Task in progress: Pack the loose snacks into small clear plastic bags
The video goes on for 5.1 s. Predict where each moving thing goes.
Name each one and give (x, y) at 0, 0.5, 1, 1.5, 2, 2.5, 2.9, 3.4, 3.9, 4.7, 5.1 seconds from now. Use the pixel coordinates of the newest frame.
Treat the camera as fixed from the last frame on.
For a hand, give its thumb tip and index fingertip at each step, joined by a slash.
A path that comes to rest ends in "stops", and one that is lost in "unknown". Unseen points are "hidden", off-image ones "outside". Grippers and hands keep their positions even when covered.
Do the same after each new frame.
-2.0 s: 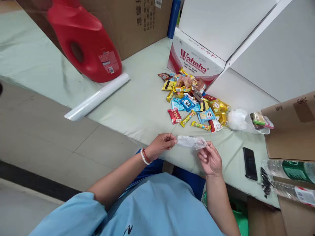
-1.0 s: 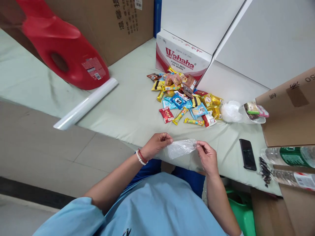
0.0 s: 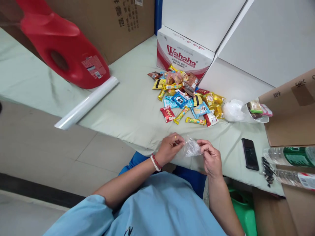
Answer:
clear plastic bag: (191, 147) (185, 144) (193, 140) (188, 158) (185, 146) (186, 144) (181, 132) (183, 134) (181, 144) (177, 141) (177, 141)
left hand: (186, 144)/(185, 147) (180, 149)/(184, 152) (171, 147)/(177, 148) (170, 150)/(175, 150) (164, 135)/(165, 134) (184, 135)/(179, 138) (162, 119)/(157, 121) (177, 141)/(179, 134) (163, 141)/(158, 148) (163, 135)/(168, 127) (163, 136)/(168, 127)
right hand: (202, 150)/(201, 154) (202, 137)/(201, 140) (208, 139)/(208, 140) (200, 145)/(201, 135) (194, 142)/(196, 147) (192, 136)/(194, 136) (203, 137)/(206, 137) (197, 135)/(199, 136) (202, 136)/(204, 138) (195, 92)/(196, 92) (192, 89)/(195, 85)

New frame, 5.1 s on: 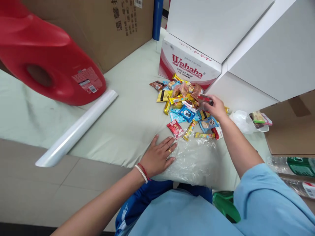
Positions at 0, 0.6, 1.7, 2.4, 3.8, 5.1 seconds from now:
clear plastic bag: (193, 159) (193, 159) (193, 159) (191, 167) (197, 154) (195, 155)
brown snack packet with red ends: (203, 100) (197, 158) (195, 156) (200, 157) (200, 157) (197, 157)
left hand: (175, 158)/(179, 146) (176, 160)/(181, 146) (176, 159)/(179, 143) (162, 177)/(176, 167) (174, 150)/(187, 150) (179, 151)/(176, 150)
right hand: (201, 103)/(202, 98) (196, 154)/(190, 144) (194, 162)/(190, 146) (212, 186)/(205, 177) (193, 133)/(192, 136) (198, 162)/(188, 158)

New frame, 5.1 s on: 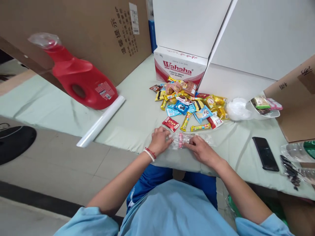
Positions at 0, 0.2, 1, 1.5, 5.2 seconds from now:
clear plastic bag: (187, 140) (190, 138) (189, 134) (187, 134) (264, 94)
brown snack packet with red ends: (186, 140) (190, 138) (189, 134) (187, 134) (264, 94)
left hand: (172, 138)/(170, 137) (184, 136)/(182, 137) (193, 145)/(195, 143) (187, 138)/(184, 135) unknown
right hand: (190, 147)/(181, 144) (192, 150)/(183, 145) (197, 134)/(196, 136) (194, 134)/(191, 133) (258, 99)/(259, 101)

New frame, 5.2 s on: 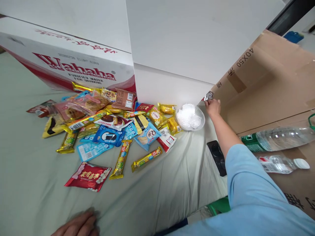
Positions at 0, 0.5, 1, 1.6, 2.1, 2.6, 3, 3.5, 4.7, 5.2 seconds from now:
clear plastic bag: hidden hidden hidden (188, 119) (168, 161) (100, 228) (103, 230) (118, 225) (106, 220) (114, 228)
crumpled clear plastic bag: hidden hidden hidden hidden (178, 152) (165, 178) (164, 140) (163, 146) stops
right hand: (205, 101)/(206, 103) (201, 102)/(202, 101) (212, 104)/(210, 101) (188, 118)/(191, 118) (170, 171)/(177, 165) (158, 200)/(168, 192) (147, 169)/(154, 153) (127, 217)/(139, 201) (140, 231)/(150, 218) (166, 220)/(174, 199)

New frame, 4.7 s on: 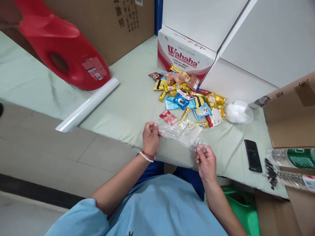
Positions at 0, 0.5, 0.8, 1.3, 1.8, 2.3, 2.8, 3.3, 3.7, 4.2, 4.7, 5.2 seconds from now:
clear plastic bag: (181, 134) (184, 140) (179, 140) (173, 144) (180, 142) (183, 157) (190, 159) (182, 149) (186, 154) (182, 151) (187, 147) (173, 146)
left hand: (158, 122)/(156, 126) (160, 122)/(157, 127) (165, 125)/(161, 129) (177, 138)/(170, 135) (163, 125)/(159, 130) (160, 133)/(162, 132) (181, 156)/(181, 143) (164, 126)/(163, 128) (174, 152)/(175, 156) (170, 139)/(177, 133) (169, 133)/(171, 124) (164, 138)/(167, 127)
right hand: (196, 148)/(198, 149) (213, 150)/(215, 148) (195, 147)/(194, 143) (177, 140)/(177, 142) (207, 141)/(208, 141) (204, 144)/(206, 147) (204, 144)/(205, 146) (204, 143)/(205, 145) (202, 143)/(202, 145) (195, 145)/(194, 140) (209, 128)/(209, 125) (194, 176)/(187, 174)

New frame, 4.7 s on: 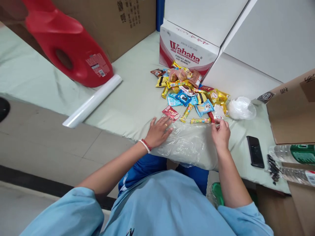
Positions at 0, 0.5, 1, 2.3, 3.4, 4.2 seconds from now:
clear plastic bag: (190, 142) (176, 141) (178, 142) stops
bunch of yellow snack bars: (200, 121) (200, 121) (187, 117) (173, 85) (174, 134) (175, 135)
left hand: (172, 129)/(173, 120) (167, 134)/(169, 123) (170, 143)/(171, 128) (171, 148)/(170, 127) (169, 139)/(168, 119) (168, 140)/(168, 120)
right hand: (211, 123)/(210, 121) (196, 170)/(189, 168) (184, 109)/(190, 110) (177, 87)/(173, 81) (178, 140)/(174, 134) (178, 142)/(175, 136)

